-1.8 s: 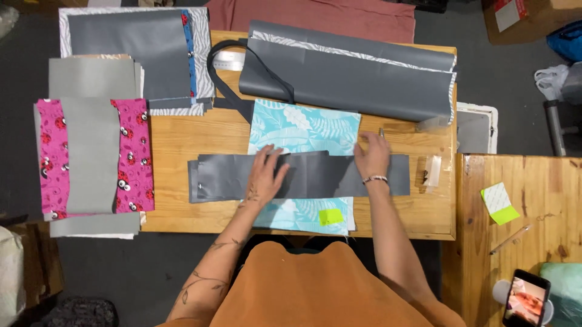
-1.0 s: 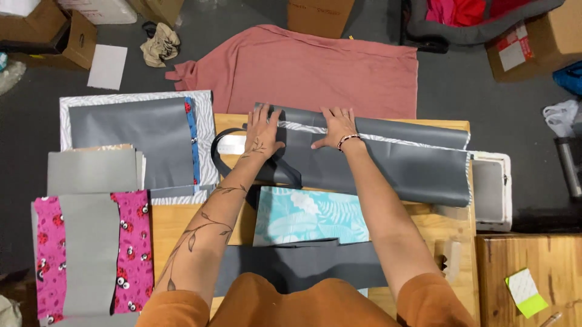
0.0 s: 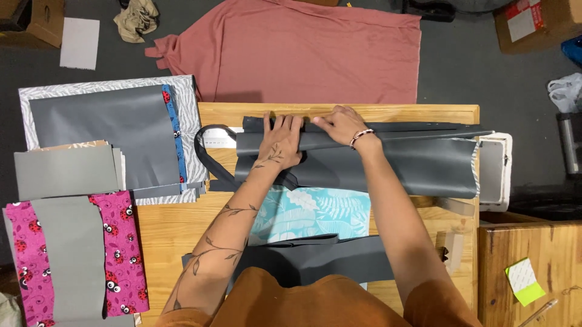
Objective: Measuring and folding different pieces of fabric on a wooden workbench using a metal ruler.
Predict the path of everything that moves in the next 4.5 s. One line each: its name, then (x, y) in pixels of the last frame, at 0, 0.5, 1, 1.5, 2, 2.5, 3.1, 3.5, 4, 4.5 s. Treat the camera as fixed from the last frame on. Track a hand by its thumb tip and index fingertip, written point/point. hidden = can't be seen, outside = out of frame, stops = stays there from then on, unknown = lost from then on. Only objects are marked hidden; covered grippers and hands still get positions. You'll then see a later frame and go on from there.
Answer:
long metal ruler: hidden (285, 131) (300, 123) (317, 103) (410, 106) (409, 167) (256, 319) (224, 310) (223, 315) (229, 299)
left hand: (297, 150)/(299, 127) (302, 168)/(305, 157) (301, 170)/(306, 158) (301, 169)/(305, 157) (290, 139)/(298, 128) (276, 135)/(279, 128) (167, 282)/(163, 282) (182, 265)/(175, 265) (172, 269)/(163, 269) (179, 266)/(178, 266)
right hand: (312, 120)/(321, 128) (314, 146)/(311, 118) (315, 131)/(315, 117) (340, 107)/(334, 93) (458, 111)/(446, 93) (581, 207)/outside (313, 282)/(308, 270) (329, 269)/(333, 256) (355, 272)/(383, 260) (355, 264)/(384, 253)

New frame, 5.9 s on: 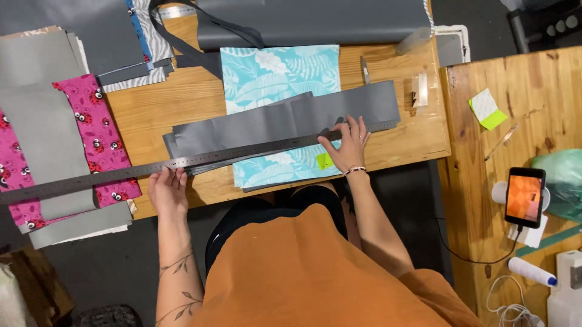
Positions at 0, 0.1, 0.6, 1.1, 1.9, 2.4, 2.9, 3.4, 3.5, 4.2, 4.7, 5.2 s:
long metal ruler: (195, 161) (191, 156) (162, 108) stops
stack of gray fabric strips: (286, 123) (286, 123) (286, 125) (289, 124) (239, 131) (234, 139) (250, 127) (249, 130) (249, 130) (244, 42) stops
long gray fabric strip: hidden hidden hidden (167, 148) (167, 148) (167, 148) (167, 148) (167, 148) (167, 148) (238, 140) (237, 138) (277, 116)
left hand: (165, 168)/(165, 173) (158, 163)/(157, 166) (143, 119)/(136, 117) (189, 156)/(173, 149) (173, 133)/(202, 130) (164, 138)/(179, 147) (195, 158)/(188, 150) (198, 154)/(193, 149) (198, 155)/(194, 150) (183, 167)/(173, 158) (205, 151)/(200, 146) (192, 162)/(171, 153)
right hand: (319, 139)/(334, 133) (316, 140)/(333, 127) (361, 103)/(379, 91) (376, 111)/(397, 105) (255, 140)/(251, 114) (274, 136)/(284, 129) (282, 121)/(290, 103) (281, 128)/(286, 107) (283, 127)/(286, 108) (282, 56)/(293, 39) (249, 136)/(253, 120) (360, 93)/(374, 80)

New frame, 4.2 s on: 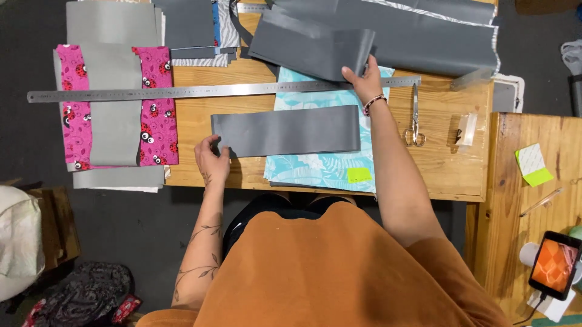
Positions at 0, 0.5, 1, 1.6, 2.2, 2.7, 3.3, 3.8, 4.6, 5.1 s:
stack of gray fabric strips: (311, 45) (314, 44) (314, 44) (314, 44) (314, 44) (310, 53) (335, 110) (335, 105) (333, 126) (353, 125)
long gray fabric strip: (286, 132) (290, 129) (329, 117) (337, 134) (325, 139) (326, 150) stops
left hand: (224, 147)/(217, 136) (251, 136)/(246, 131) (234, 143)/(217, 131) (191, 143)/(183, 142) (191, 145)/(180, 136) (271, 116)/(279, 117) (280, 120)/(283, 114) (285, 116)/(282, 109) (231, 127)/(220, 122) (285, 134)/(275, 125)
right hand: (343, 66)/(357, 52) (296, 131)/(301, 118) (410, 116)/(427, 107) (472, 142)/(498, 141) (401, 117)/(422, 99) (340, 79)/(363, 78) (323, 131)/(347, 97) (379, 108)/(394, 100) (408, 139)/(421, 127) (274, 119)/(279, 113)

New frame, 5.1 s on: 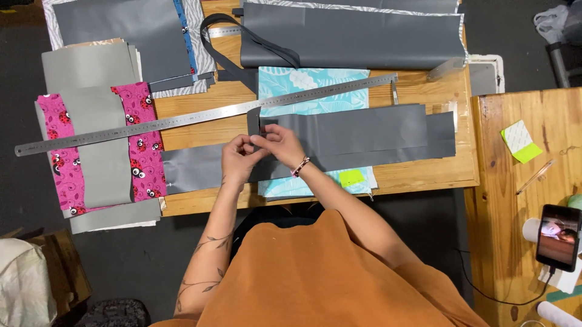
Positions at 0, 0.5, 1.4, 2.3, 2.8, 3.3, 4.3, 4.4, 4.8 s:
stack of gray fabric strips: (332, 133) (337, 132) (312, 135) (312, 134) (329, 131) (367, 127) (375, 130) (378, 132) (508, 106)
left hand: (269, 150)/(258, 143) (254, 141)/(249, 140) (210, 152)/(206, 148) (202, 136)/(205, 142) (285, 123)/(266, 100) (329, 142)/(311, 134) (357, 137)/(335, 127) (358, 144)/(344, 133) (414, 148)/(402, 145)
right hand: (256, 137)/(260, 130) (279, 137)/(282, 131) (387, 129)/(394, 126) (280, 124)/(280, 109) (295, 178)/(306, 113) (376, 141)/(377, 139) (387, 138)/(400, 148) (387, 139)/(398, 150) (509, 123)/(535, 124)

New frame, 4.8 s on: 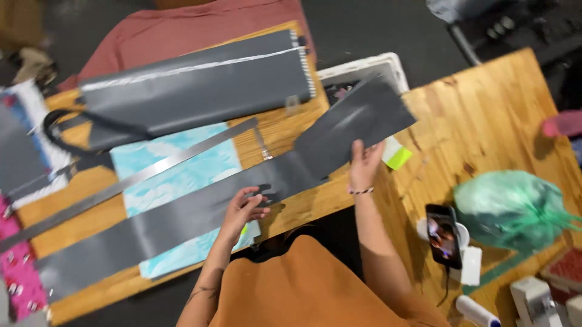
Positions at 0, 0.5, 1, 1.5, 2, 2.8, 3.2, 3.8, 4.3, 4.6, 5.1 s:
stack of gray fabric strips: (356, 123) (448, 112) (442, 117) (418, 119) stops
gray and blue ladybug fabric panels: (18, 145) (18, 145) (18, 145) (18, 145) outside outside outside stops
left hand: (260, 195)/(258, 190) (268, 187)/(267, 184) (242, 190)/(244, 188) (104, 192)/(104, 187) (60, 158)/(16, 157) outside outside/(2, 160) (130, 238)/(115, 219) (136, 211)/(117, 197) (132, 208)/(122, 197) (98, 234)/(86, 222)
right hand: (357, 140)/(383, 134) (457, 118)/(480, 122) (459, 115)/(489, 129) (278, 130)/(277, 123) (202, 171)/(194, 169) (152, 179)/(148, 179) (164, 178)/(154, 180) (177, 204)/(177, 185) (298, 169)/(322, 162) (297, 169)/(329, 169) (331, 162)/(338, 166)

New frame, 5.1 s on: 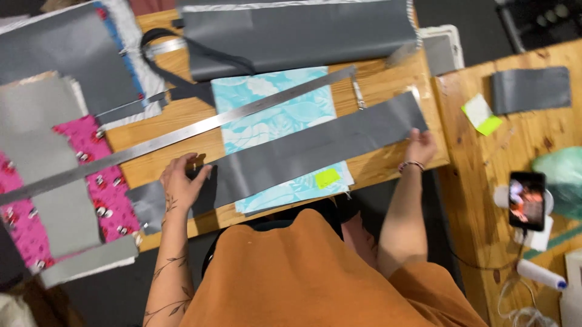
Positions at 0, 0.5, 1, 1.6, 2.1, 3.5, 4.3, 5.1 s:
long metal ruler: (168, 139) (168, 139) (168, 139) (178, 149) (207, 166) (251, 171) (207, 170) (158, 208)
long gray fabric strip: (280, 159) (302, 151) (284, 160) (282, 164) (280, 168) stops
left hand: (211, 168)/(196, 156) (146, 213)/(134, 211) (159, 191)/(143, 186) (153, 199)/(143, 198) (142, 207)/(132, 205) (150, 210)/(137, 203) (308, 171)/(310, 152) (177, 203)/(183, 203)
right hand: (413, 128)/(420, 133) (429, 127)/(440, 126) (299, 113)/(296, 98) (267, 121)/(258, 113) (280, 135)/(263, 132) (321, 149)/(310, 143) (279, 154)/(267, 140) (236, 183)/(231, 174)

